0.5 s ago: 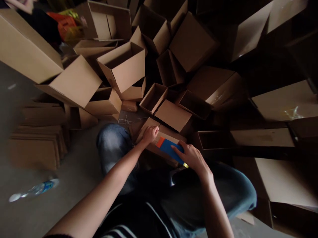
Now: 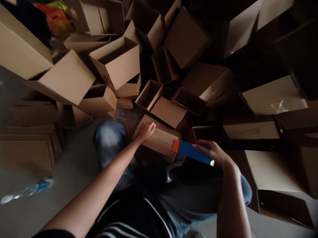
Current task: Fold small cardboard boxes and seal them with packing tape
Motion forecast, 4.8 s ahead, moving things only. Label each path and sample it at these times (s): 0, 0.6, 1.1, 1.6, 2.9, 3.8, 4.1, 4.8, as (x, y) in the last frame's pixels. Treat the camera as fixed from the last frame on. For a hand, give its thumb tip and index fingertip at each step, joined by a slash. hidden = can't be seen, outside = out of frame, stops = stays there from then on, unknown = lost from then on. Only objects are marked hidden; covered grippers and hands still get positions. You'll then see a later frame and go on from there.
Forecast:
blue and orange tape dispenser: (193, 152) (192, 153) (191, 153) (191, 152) (190, 151) (184, 151) (179, 149) (183, 150)
small closed cardboard box: (157, 139) (158, 138) (156, 138) (156, 137) (156, 138) (152, 140) (149, 138) (150, 136)
left hand: (154, 126)/(155, 128) (156, 128)/(159, 129) (161, 129)/(161, 130) (164, 131)/(163, 132) (170, 135)/(169, 134) (168, 136)/(169, 135) (164, 134)/(163, 135) (164, 131)/(164, 133)
right hand: (193, 146)/(196, 151) (192, 145)/(194, 151) (191, 144)/(192, 150) (192, 143)/(192, 149) (190, 142)/(191, 147) (179, 144)/(183, 148) (175, 143)/(178, 145) (186, 142)/(186, 148)

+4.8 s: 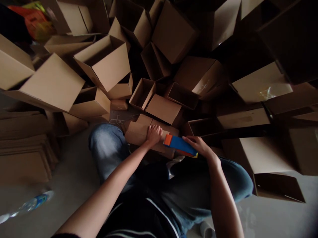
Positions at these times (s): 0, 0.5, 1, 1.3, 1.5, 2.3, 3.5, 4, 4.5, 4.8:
blue and orange tape dispenser: (181, 145) (195, 147) (196, 150) (195, 149) (195, 148) (194, 149) (192, 149) (178, 149) (176, 149) (174, 148)
left hand: (161, 129)/(161, 131) (160, 129)/(160, 131) (162, 130)/(163, 131) (165, 130)/(163, 131) (167, 132)/(165, 131) (171, 133)/(170, 133) stops
right hand: (182, 137)/(183, 143) (199, 138)/(198, 144) (195, 142)/(198, 145) (194, 143)/(197, 143) (194, 144)/(196, 143) (193, 144)/(195, 143) (190, 149)/(192, 148) (177, 150)/(182, 149) (174, 150)/(179, 150) (173, 151)/(178, 152)

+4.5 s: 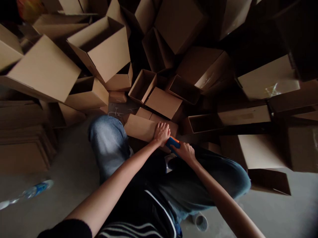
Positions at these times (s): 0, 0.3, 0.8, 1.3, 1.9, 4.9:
blue and orange tape dispenser: (174, 143) (172, 143) (172, 138) (173, 137) (171, 138) (165, 133)
small closed cardboard box: (145, 130) (145, 130) (146, 130) (145, 129) (146, 130) (151, 142)
left hand: (169, 129)/(168, 127) (169, 128)/(168, 126) (170, 129)/(169, 127) (169, 131)/(168, 127) (165, 119)/(166, 117) (155, 163)/(162, 140)
right hand: (172, 145)/(177, 145) (171, 145)/(176, 146) (170, 138)/(173, 139) (171, 138)/(174, 139) (173, 140)/(175, 139) (167, 134)/(169, 135)

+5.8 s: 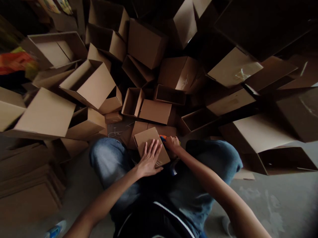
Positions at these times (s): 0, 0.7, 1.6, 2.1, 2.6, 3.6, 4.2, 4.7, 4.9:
blue and orange tape dispenser: (164, 139) (164, 140) (166, 141) (169, 135) (174, 123) (168, 144) (166, 145) (162, 144) (159, 144)
small closed cardboard box: (152, 147) (151, 148) (149, 155) (139, 134) (143, 143) (139, 147) stops
left hand: (163, 167)/(162, 144) (161, 163)/(162, 145) (141, 137)/(138, 142) (128, 133)/(125, 138) (133, 133)/(130, 138) (145, 144)/(149, 151) (144, 144)/(150, 154) (145, 141)/(141, 151) (141, 138)/(135, 149)
right hand: (164, 142)/(166, 142) (165, 142)/(167, 142) (168, 142)/(169, 142) (172, 134)/(175, 135) (185, 114)/(183, 124) (170, 130)/(178, 137) (168, 131)/(176, 138) (168, 137)/(168, 139) (167, 145)/(164, 139)

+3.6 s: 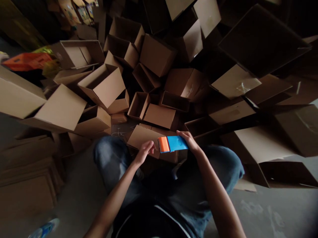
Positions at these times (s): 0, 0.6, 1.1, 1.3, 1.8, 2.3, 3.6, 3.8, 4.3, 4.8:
blue and orange tape dispenser: (173, 144) (172, 145) (168, 143) (165, 143) (180, 146) (199, 154) (198, 157) stops
left hand: (153, 141)/(155, 149) (151, 141)/(155, 152) (153, 138)/(148, 148) (149, 134)/(143, 145) (114, 125)/(106, 136) (144, 135)/(131, 139) (151, 139)/(141, 140) (151, 139)/(141, 140) (151, 139)/(140, 140) (152, 138)/(139, 138)
right hand: (176, 131)/(183, 139) (175, 131)/(181, 139) (174, 136)/(173, 140) (173, 143)/(169, 139) (188, 140)/(188, 143) (206, 144)/(207, 149) (200, 150)/(208, 155) (199, 150)/(207, 155) stops

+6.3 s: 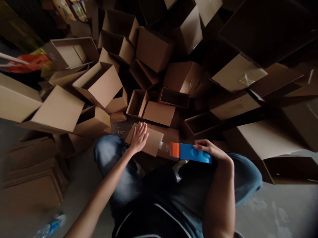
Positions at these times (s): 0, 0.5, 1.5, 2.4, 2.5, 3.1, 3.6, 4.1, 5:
blue and orange tape dispenser: (191, 153) (193, 153) (193, 153) (195, 152) (195, 152) (195, 151) (192, 150) (190, 150) (183, 150)
left hand: (146, 134)/(147, 124) (164, 153)/(155, 132) (159, 143)/(154, 131) (158, 144)/(166, 131) (158, 144)/(166, 131) (162, 142)/(169, 130) (168, 142)/(169, 129) (167, 147)/(164, 127) (162, 140)/(164, 128)
right hand: (192, 146)/(201, 150) (196, 146)/(204, 150) (195, 146)/(205, 151) (196, 145)/(205, 152) (196, 145)/(206, 152) (196, 144)/(204, 151) (193, 142)/(195, 148) (190, 143)/(192, 148) (182, 144)/(185, 148)

